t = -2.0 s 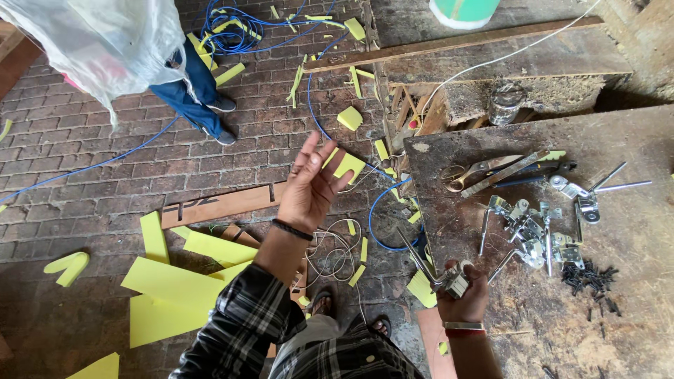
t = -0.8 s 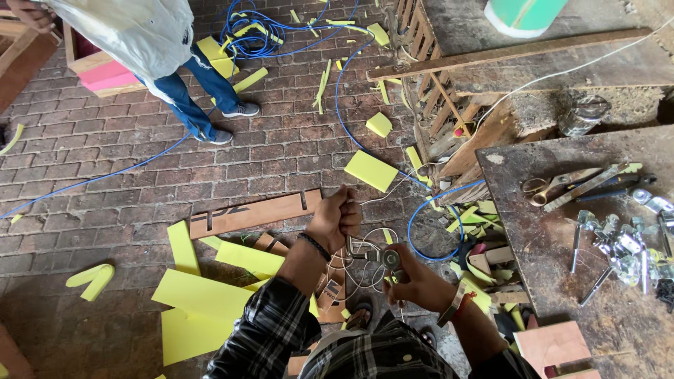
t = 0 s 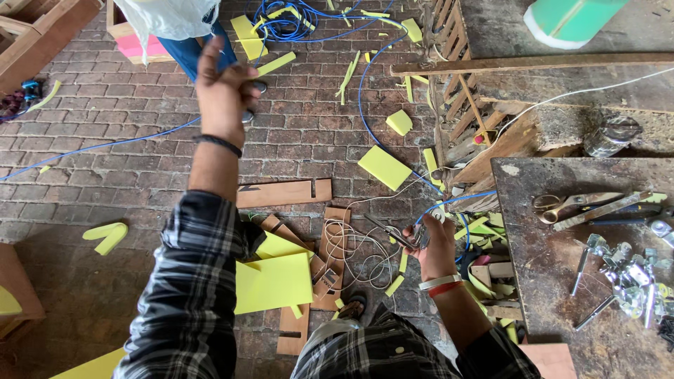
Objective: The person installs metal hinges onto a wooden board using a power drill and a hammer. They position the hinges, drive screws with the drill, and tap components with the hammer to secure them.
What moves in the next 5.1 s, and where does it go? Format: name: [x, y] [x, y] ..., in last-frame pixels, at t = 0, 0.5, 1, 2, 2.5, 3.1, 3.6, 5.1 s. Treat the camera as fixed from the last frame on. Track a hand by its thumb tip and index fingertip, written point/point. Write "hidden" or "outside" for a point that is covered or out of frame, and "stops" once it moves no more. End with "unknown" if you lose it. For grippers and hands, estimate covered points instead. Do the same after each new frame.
metal hinge with rod: [415, 238] [442, 280] outside outside outside outside outside outside
left hand: [244, 75]/[225, 45] [396, 239]/[400, 243] [476, 357]/[474, 360] [485, 360]/[481, 332] outside/[494, 351] outside/[495, 360] outside/[491, 360] outside
right hand: [428, 216]/[431, 217] [453, 273]/[446, 264] outside outside outside outside outside outside

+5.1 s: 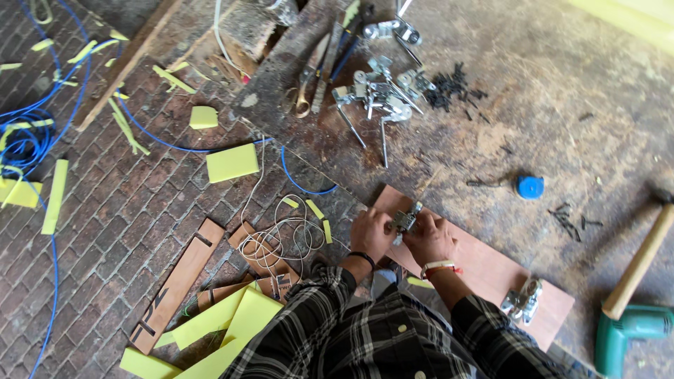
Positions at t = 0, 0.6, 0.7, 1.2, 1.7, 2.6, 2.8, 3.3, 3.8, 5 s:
metal hinge with rod: [404, 223] [406, 218] [404, 218] [403, 225] [405, 238] [405, 238] [405, 238] [398, 246] stops
blue tape measure: [530, 187] [530, 187] [530, 187] [530, 187] [489, 209] [361, 344] [370, 333] [377, 328] stops
left hand: [394, 227]/[388, 224] [393, 225]/[386, 222] [394, 224]/[387, 221] [390, 230]/[383, 220] [388, 225]/[391, 218] [394, 276]/[394, 267] [400, 254]/[406, 240] [398, 255]/[416, 228] stops
right hand: [404, 238]/[419, 219] [405, 232]/[418, 222] [404, 232]/[417, 222] [488, 211]/[508, 195] [487, 201]/[491, 199] [370, 312]/[361, 309] [382, 302]/[372, 303] [384, 298]/[374, 302] [387, 297]/[375, 295] [387, 298]/[378, 292]

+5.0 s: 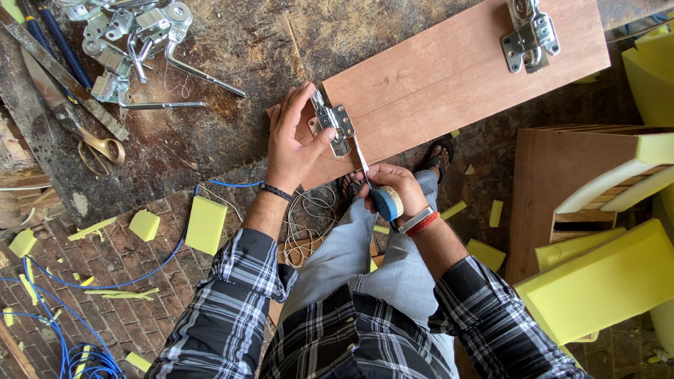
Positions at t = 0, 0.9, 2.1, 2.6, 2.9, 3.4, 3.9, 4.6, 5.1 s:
blue tape measure: [386, 202] [389, 207] [392, 209] [379, 222] [370, 216] [368, 216] [367, 217] [377, 219] [392, 213]
left hand: [333, 133]/[309, 87] [335, 139]/[314, 93] [337, 142]/[318, 95] stops
right hand: [372, 172]/[359, 176] [376, 177]/[362, 179] [377, 178]/[365, 182] [362, 193]/[352, 199] [354, 187]/[343, 194] [352, 189]/[341, 194] [352, 189]/[341, 195] [360, 188]/[349, 194] [377, 182]/[365, 187]

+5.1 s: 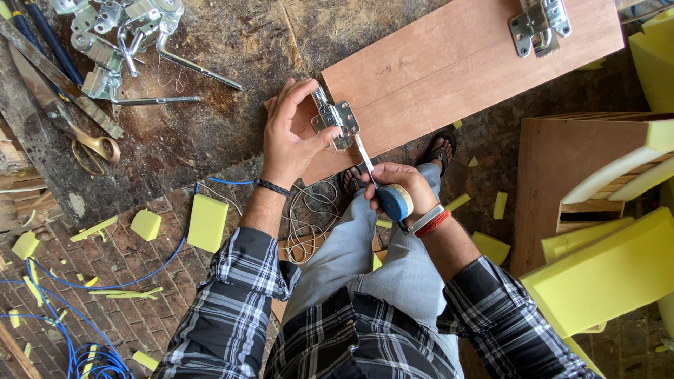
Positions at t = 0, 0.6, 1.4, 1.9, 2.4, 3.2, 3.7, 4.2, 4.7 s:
blue tape measure: [395, 202] [394, 202] [394, 202] [395, 203] [365, 218] [364, 217] [397, 205] stops
right hand: [378, 171]/[366, 176] [379, 171]/[367, 176] [377, 173]/[366, 179] [379, 175]/[367, 180] [349, 189]/[338, 195] [349, 188]/[338, 194] [380, 175]/[367, 180] stops

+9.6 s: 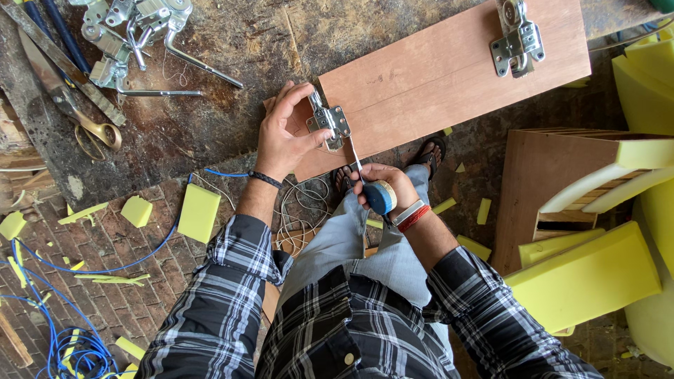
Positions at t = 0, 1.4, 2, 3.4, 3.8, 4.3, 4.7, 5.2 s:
metal hinge with rod: [327, 122] [328, 121] [329, 120] [324, 109] stops
blue tape measure: [379, 196] [359, 206] [356, 204] outside outside stops
green power drill: [664, 4] [664, 4] [664, 4] [664, 4] outside [664, 55] [429, 212] [409, 249]
small black screw: hidden hidden hidden hidden hidden outside [339, 90] [326, 130]
left hand: [330, 136]/[312, 90] [330, 135]/[312, 90] [333, 135]/[314, 88] [344, 7]/outside outside outside [325, 63]/[341, 74] [312, 115]/[323, 120]
right hand: [366, 168]/[355, 176] [345, 180]/[333, 188] [344, 178]/[333, 185] outside outside [640, 134]/[643, 94] [440, 264]/[441, 225] [423, 300]/[427, 268]

